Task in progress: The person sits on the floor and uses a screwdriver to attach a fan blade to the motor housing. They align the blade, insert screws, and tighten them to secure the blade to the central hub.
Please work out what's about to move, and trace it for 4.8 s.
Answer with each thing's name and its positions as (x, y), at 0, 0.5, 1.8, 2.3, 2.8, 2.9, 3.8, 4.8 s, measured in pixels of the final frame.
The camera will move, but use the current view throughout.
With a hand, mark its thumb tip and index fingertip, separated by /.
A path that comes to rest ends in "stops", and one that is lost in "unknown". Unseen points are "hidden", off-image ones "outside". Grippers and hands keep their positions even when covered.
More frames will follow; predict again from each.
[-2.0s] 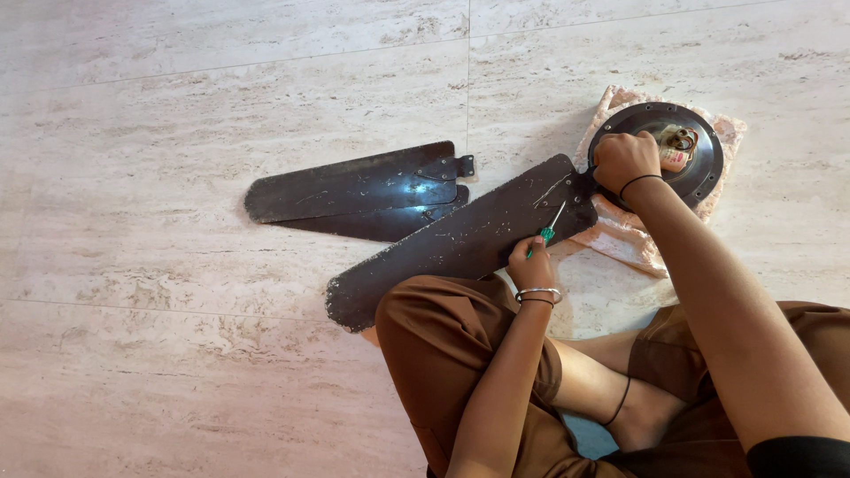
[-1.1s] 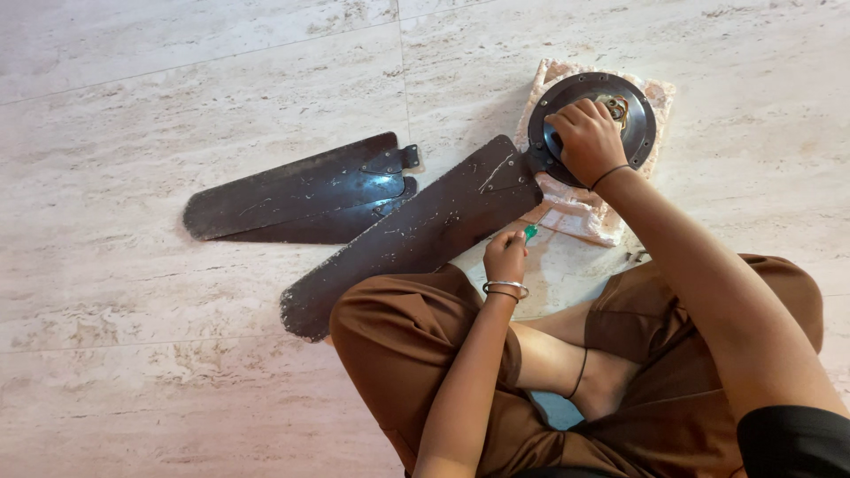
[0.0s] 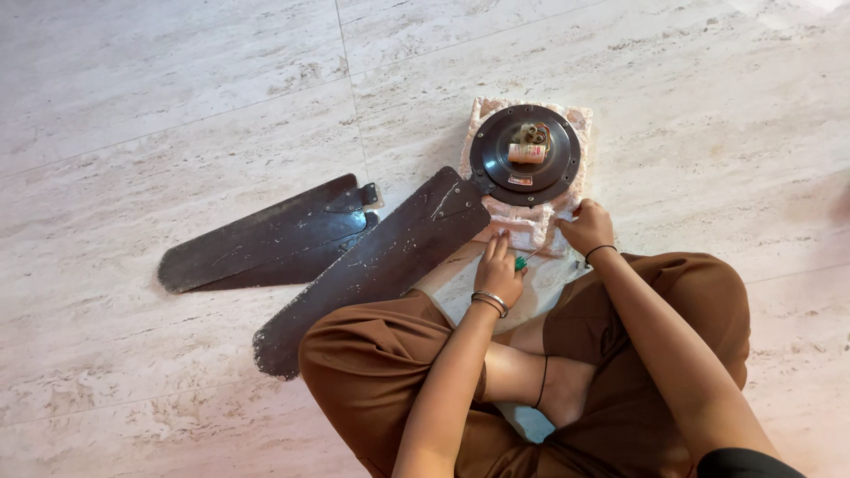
green-handled screwdriver: (521, 263) (517, 260) (525, 262) (523, 256) (525, 257) (524, 259) (525, 261) (550, 250)
black speckled fan blade: (375, 268) (375, 268) (363, 257) (362, 254) (369, 256) stops
left hand: (524, 271)/(512, 264) (516, 266)/(507, 258) (531, 269)/(524, 265) (531, 264)/(519, 263) (529, 267)/(520, 262) (528, 267)/(519, 263) (527, 270)/(519, 260) (540, 246)/(541, 228)
right hand: (557, 221)/(577, 216) (559, 217)/(573, 211) (547, 199)/(579, 155) (542, 203)/(578, 161) (546, 200)/(583, 155) (546, 201)/(583, 156) (556, 203)/(589, 162) (551, 204)/(575, 188)

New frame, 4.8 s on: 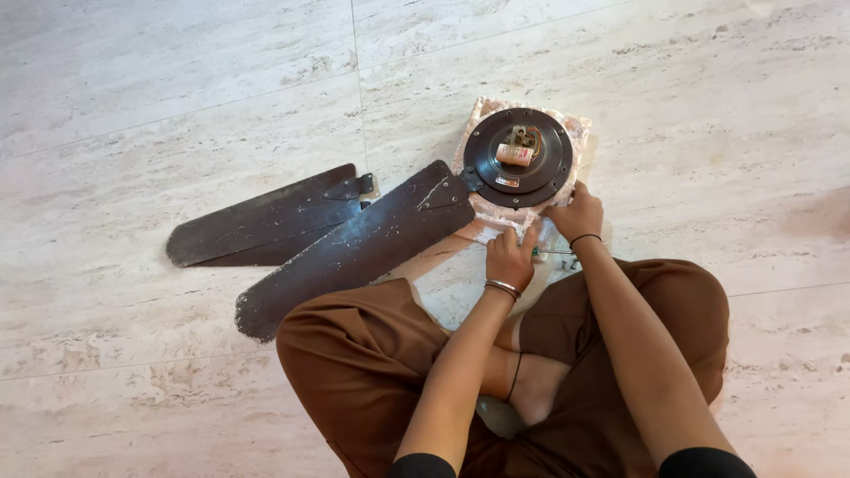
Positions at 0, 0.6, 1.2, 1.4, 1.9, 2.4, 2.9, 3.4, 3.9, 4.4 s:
green-handled screwdriver: (538, 252) (526, 256) (526, 260) (526, 260) (528, 261) (518, 256) (467, 236) (490, 215) (489, 205) (493, 196)
round black fan motor housing: (518, 158) (513, 164) (518, 169) (518, 169) (515, 173) (514, 170) (488, 167) stops
white foam packing block: (521, 175) (517, 179) (523, 182) (523, 183) (519, 187) (519, 182) (493, 186) stops
black speckled fan blade: (359, 248) (356, 257) (354, 249) (353, 249) (353, 257) (353, 253) (332, 255) (328, 262) (335, 259) (333, 257)
left hand: (528, 247)/(530, 229) (528, 244)/(511, 248) (524, 252)/(511, 251) (525, 251)/(511, 253) (521, 258)/(512, 258) (522, 257)/(507, 263) (482, 248)/(479, 253) (461, 203)/(456, 195) (460, 195)/(462, 185) (460, 199)/(461, 189)
right hand: (543, 207)/(569, 192) (548, 216)/(565, 219) (549, 221)/(565, 235) (548, 223)/(565, 237) (548, 230)/(567, 239) (543, 228)/(575, 242) (475, 239)/(454, 224) (476, 213)/(477, 195) (475, 200)/(477, 185) (473, 194)/(477, 181)

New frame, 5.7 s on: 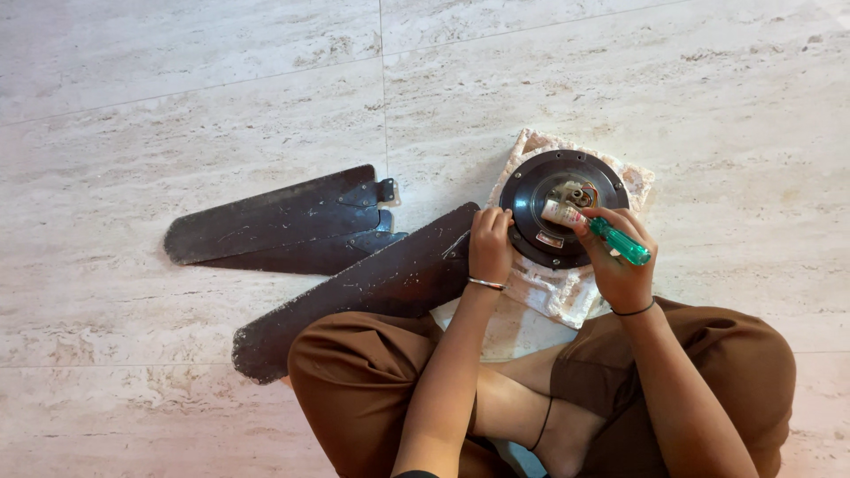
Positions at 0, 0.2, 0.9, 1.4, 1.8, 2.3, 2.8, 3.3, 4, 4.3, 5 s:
left hand: (508, 220)/(511, 213) (489, 220)/(496, 208) (497, 220)/(504, 210) (497, 222)/(504, 213) (503, 223)/(504, 209) (498, 222)/(502, 211) (500, 217)/(500, 215) (503, 215)/(502, 219) (504, 218)/(503, 220) (506, 223)/(503, 217) (495, 234)/(502, 211)

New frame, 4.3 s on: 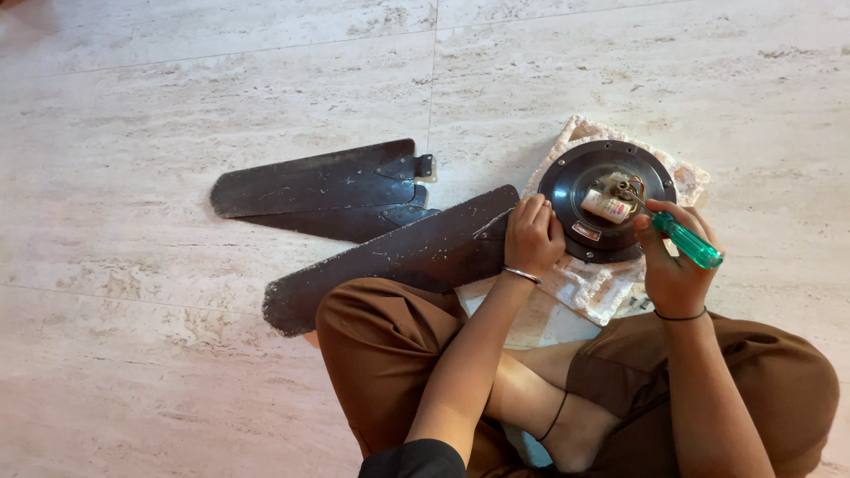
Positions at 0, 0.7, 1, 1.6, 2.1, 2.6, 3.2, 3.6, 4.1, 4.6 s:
green-handled screwdriver: (680, 235) (663, 224) (659, 221) (648, 223) stops
left hand: (552, 213)/(549, 206) (538, 223)/(549, 200) (537, 218)/(545, 201) (544, 218)/(554, 203) (546, 219)/(553, 207) (538, 216)/(550, 185) (548, 210)/(549, 203) (547, 210)/(547, 204) stops
right hand: (636, 215)/(649, 207) (621, 217)/(630, 209) (614, 217)/(626, 210) (606, 223)/(618, 216) (604, 223)/(616, 215) (606, 221)/(618, 212) (604, 217)/(617, 208) (602, 220)/(615, 210) stops

